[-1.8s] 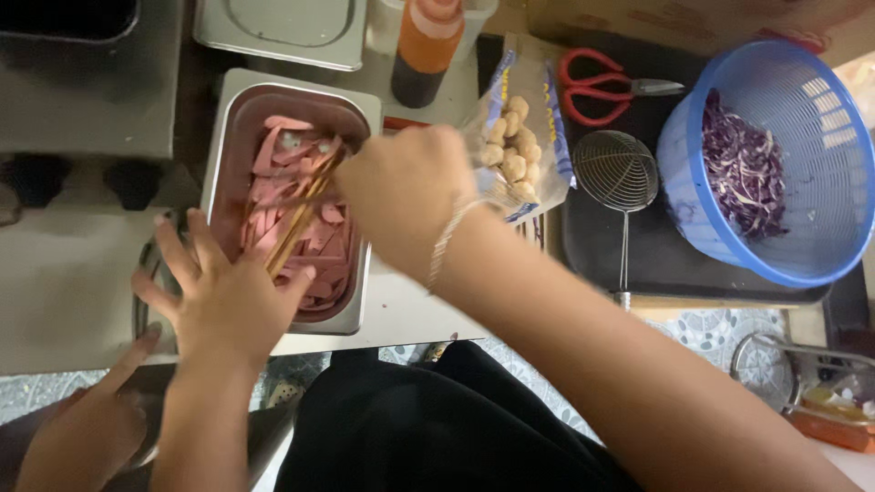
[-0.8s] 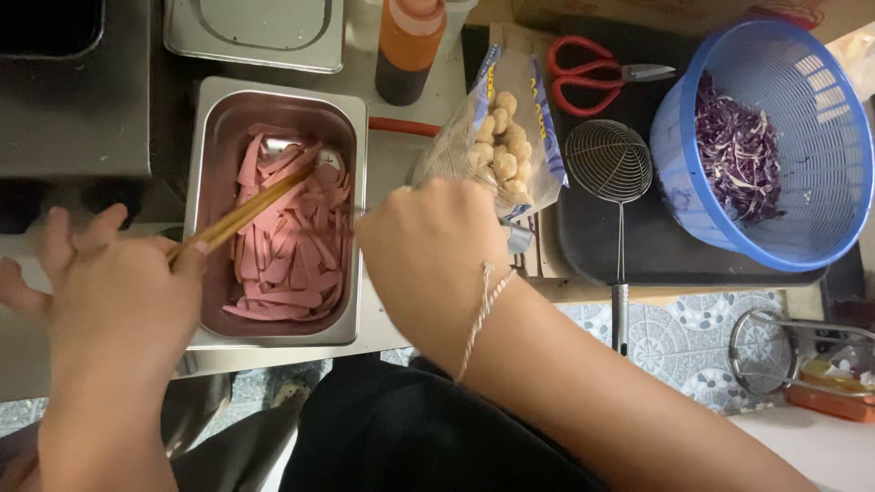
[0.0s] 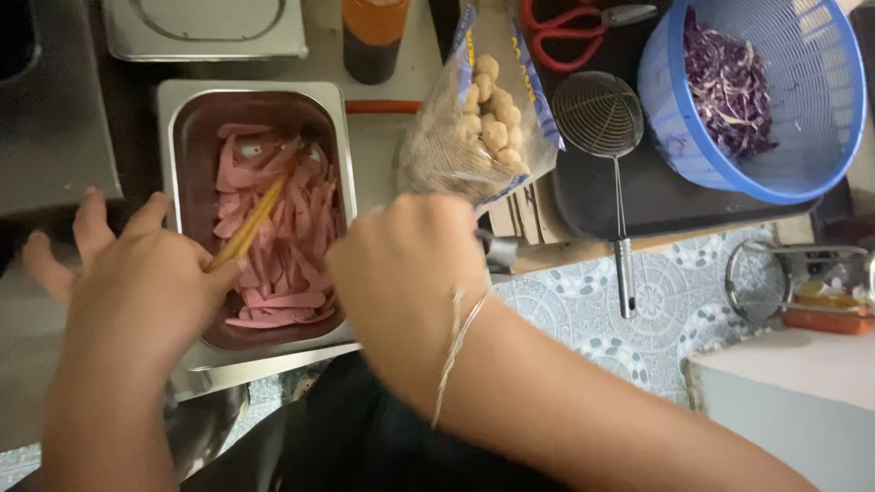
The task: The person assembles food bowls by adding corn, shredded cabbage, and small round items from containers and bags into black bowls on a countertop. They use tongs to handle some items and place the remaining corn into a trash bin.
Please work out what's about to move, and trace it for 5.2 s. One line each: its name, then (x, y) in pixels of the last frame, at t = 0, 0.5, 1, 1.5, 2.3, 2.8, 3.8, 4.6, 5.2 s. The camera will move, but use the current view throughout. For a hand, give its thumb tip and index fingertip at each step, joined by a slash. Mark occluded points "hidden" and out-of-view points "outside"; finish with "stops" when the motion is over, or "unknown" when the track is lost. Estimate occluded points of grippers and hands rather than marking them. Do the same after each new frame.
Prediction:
wooden chopsticks: (258, 215) (278, 227) (276, 239) (270, 227) (278, 244) stops
metal tongs: (332, 246) (334, 264) (338, 271) (355, 225) (391, 274) (359, 270) (287, 260) (274, 243) hidden
left hand: (246, 268)/(223, 280) (259, 287)/(226, 298) (257, 285)/(225, 300) (239, 268)/(217, 283) (236, 240)/(225, 244) (270, 202)/(255, 202) (363, 280)/(352, 294) (339, 229)/(317, 233) (280, 479)/(290, 432)
right hand: (385, 301)/(385, 296) (378, 326)/(374, 324) (386, 330)/(382, 332) (389, 280)/(383, 277) (445, 336)/(425, 306) (345, 301)/(331, 245) (401, 290)/(379, 273) (337, 268)/(342, 260) (377, 338)/(347, 342)

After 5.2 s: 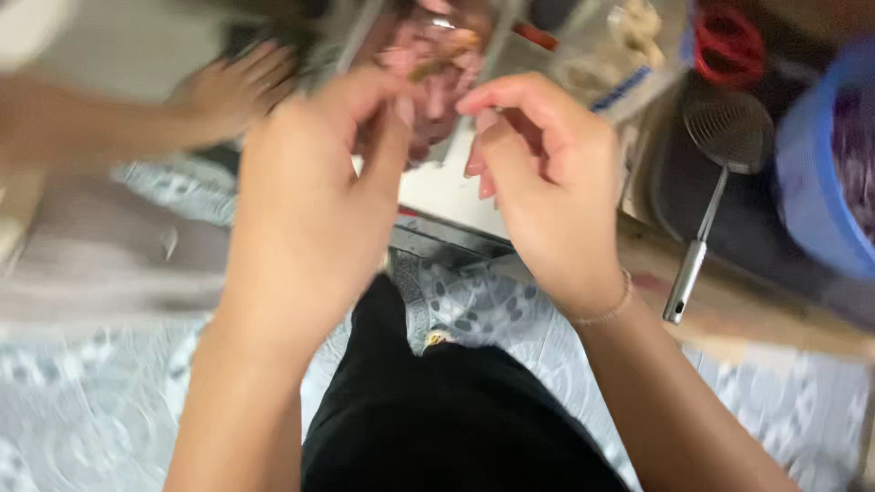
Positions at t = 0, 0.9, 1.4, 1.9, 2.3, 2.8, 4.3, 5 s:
left hand: (405, 106)/(422, 98) outside outside outside outside outside unknown
right hand: (490, 128)/(468, 118) outside outside outside outside outside unknown

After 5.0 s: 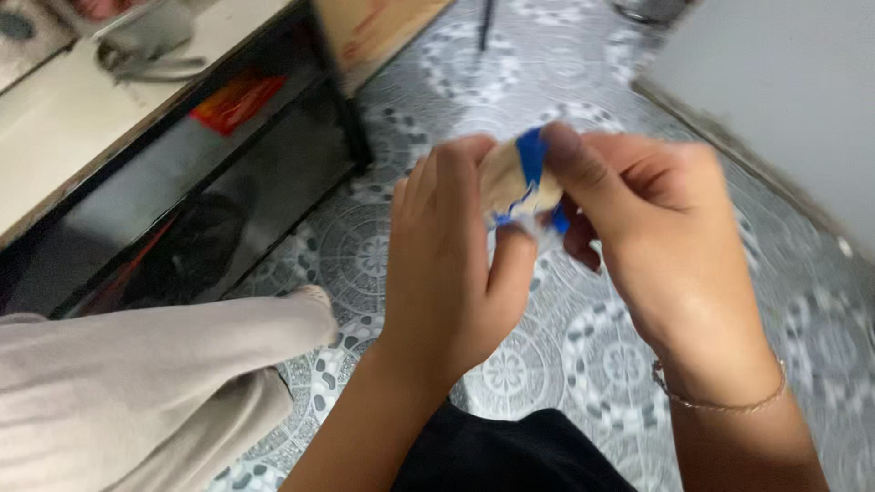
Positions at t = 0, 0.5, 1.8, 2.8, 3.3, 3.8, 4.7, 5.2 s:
blue and clear packet of enoki mushrooms: (517, 180) outside outside outside outside outside outside outside
left hand: (507, 224)/(492, 167) outside outside outside outside outside outside outside
right hand: (557, 131)/(526, 185) outside outside unknown

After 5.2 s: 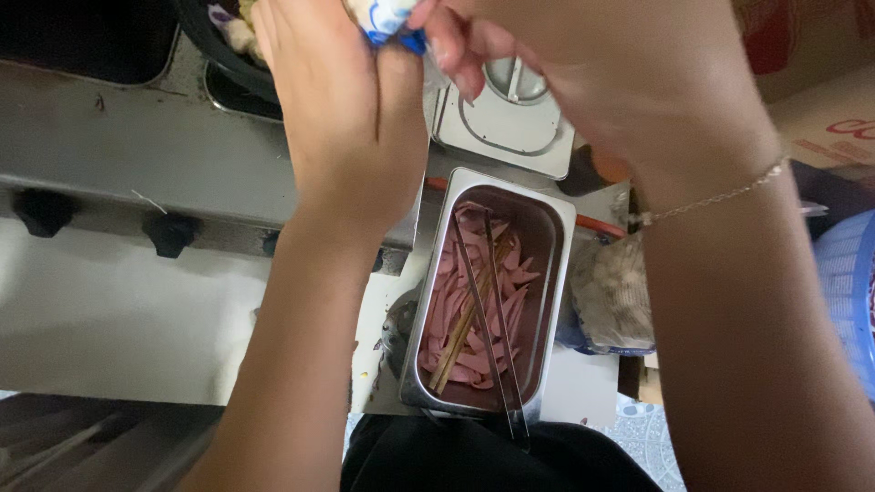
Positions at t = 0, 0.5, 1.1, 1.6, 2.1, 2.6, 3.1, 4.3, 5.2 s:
blue and clear packet of enoki mushrooms: (387, 19) (375, 18) outside (316, 16) (256, 23) outside outside (269, 85) (843, 403)
left hand: (380, 52)/(372, 5) (370, 40)/outside (342, 57)/(305, 3) (336, 82)/(295, 21) (262, 94)/(203, 27) (308, 60)/outside (322, 71)/outside (278, 115)/(211, 47) (715, 352)/(712, 314)
right hand: outside/(482, 50) outside outside (376, 4)/outside outside outside/(327, 9) outside outside (726, 349)/(739, 334)

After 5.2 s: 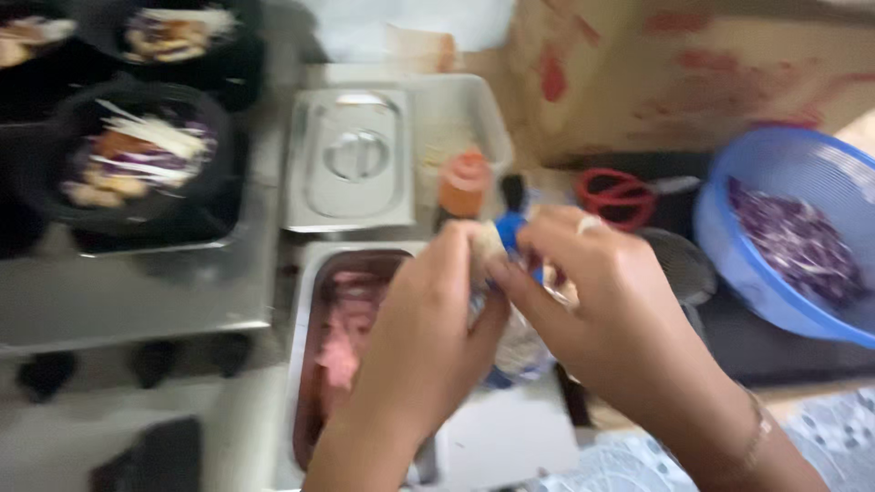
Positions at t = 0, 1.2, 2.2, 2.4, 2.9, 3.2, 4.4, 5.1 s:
blue and clear packet of enoki mushrooms: (503, 253) (670, 224) (555, 150) (392, 148) (372, 181) hidden hidden hidden
clear plastic container: (451, 126) (451, 126) (426, 54) (377, 8) (473, 26) outside hidden hidden
leftover corn kernels: (454, 141) (454, 141) (436, 52) (397, 31) (465, 47) outside hidden hidden
left hand: (510, 288)/(487, 253) (505, 198)/(501, 200) (380, 76)/(387, 82) outside/(288, 16) (328, 30)/(373, 70) outside unknown
right hand: (498, 276)/(515, 261) (645, 215)/(631, 214) (539, 176)/(536, 165) (387, 139)/(398, 151) (692, 126)/(611, 116) unknown

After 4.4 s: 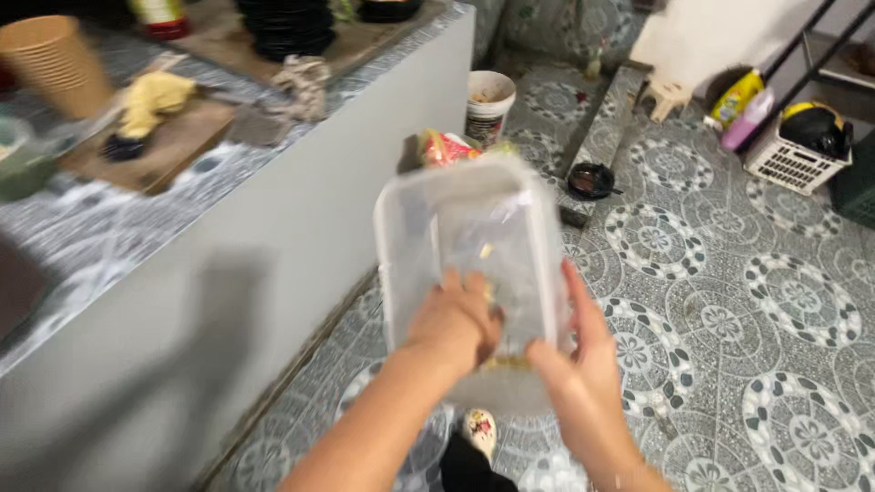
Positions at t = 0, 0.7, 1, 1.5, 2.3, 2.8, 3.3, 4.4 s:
clear plastic container: (472, 273) outside outside (473, 7) (515, 47) (513, 35) (501, 25) outside
leftover corn kernels: (503, 361) (513, 43) (506, 60) hidden hidden hidden hidden hidden
left hand: (497, 307)/(479, 281) (498, 55)/(500, 50) (502, 60)/(493, 62) (511, 69)/(519, 71) (489, 103)/(490, 103) (496, 75)/(503, 74) (478, 105)/(484, 109) (839, 290)/(856, 322)
right hand: (535, 344)/(568, 255) (527, 20)/outside (510, 28)/(532, 8) (502, 43)/(517, 19) (529, 71)/(555, 57) (527, 61)/(552, 48) (521, 57)/(543, 32) (847, 389)/outside

